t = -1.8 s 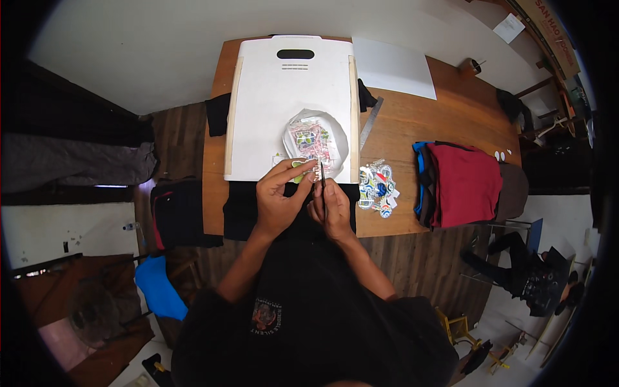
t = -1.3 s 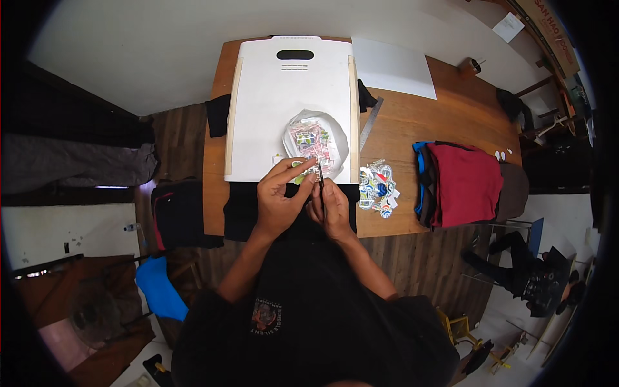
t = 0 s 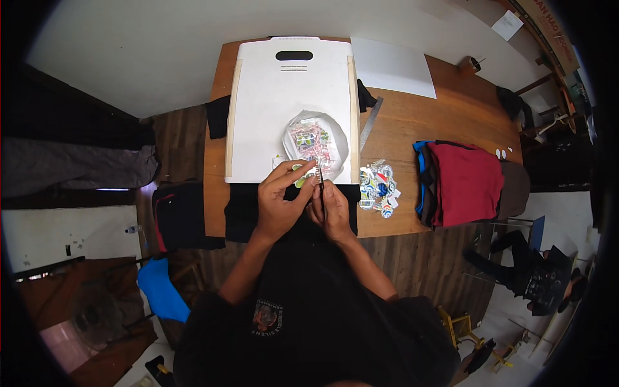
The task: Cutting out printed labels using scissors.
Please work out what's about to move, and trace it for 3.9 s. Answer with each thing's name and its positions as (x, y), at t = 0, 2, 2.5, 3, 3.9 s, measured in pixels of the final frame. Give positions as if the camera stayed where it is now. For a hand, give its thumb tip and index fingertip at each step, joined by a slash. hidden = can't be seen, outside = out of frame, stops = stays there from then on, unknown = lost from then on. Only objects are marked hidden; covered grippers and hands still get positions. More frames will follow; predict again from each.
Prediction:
black thread snips: hidden hidden (324, 180) (325, 180) (344, 167)

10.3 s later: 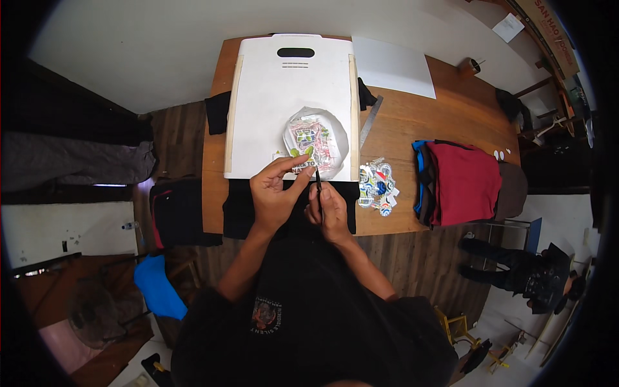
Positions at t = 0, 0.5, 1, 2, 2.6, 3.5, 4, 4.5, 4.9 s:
black thread snips: hidden hidden hidden (325, 184) (341, 181) (356, 188) (363, 188) (342, 200) (345, 202)
green leaf printed label: (304, 162) (304, 161) (306, 160) (301, 165) (302, 176) (336, 186) hidden hidden hidden
left hand: (307, 168)/(303, 150) (308, 169)/(304, 149) (309, 168)/(305, 149) (304, 175)/(300, 153) (309, 185)/(302, 160) (288, 219)/(288, 197) (288, 224)/(287, 207) (290, 224)/(289, 206) unknown

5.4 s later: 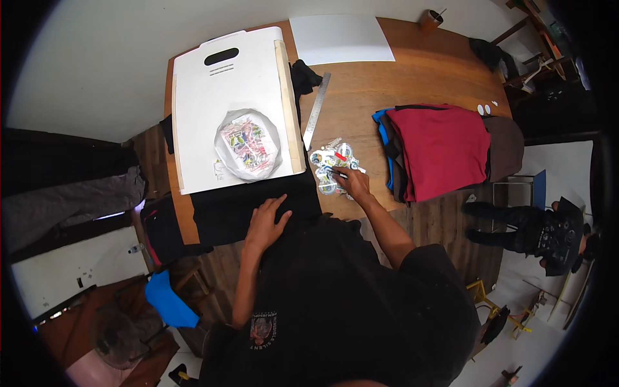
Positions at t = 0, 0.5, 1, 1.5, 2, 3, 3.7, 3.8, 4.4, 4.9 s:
black thread snips: (339, 173) (336, 181) (340, 171) (326, 176) (327, 168) (354, 134) (333, 139) (333, 144) (327, 158) (318, 165)
white lettering label: hidden hidden hidden hidden (327, 170) (334, 154) (307, 161) (304, 161) stops
right hand: (332, 175)/(332, 166) (326, 180)/(331, 160) (331, 170)/(334, 159) (318, 178)/(318, 169) (319, 172)/(320, 168) (336, 140)/(334, 141) (334, 134)/(309, 135) (336, 137)/(309, 142) (327, 153)/(311, 165) (322, 161)/(310, 178)

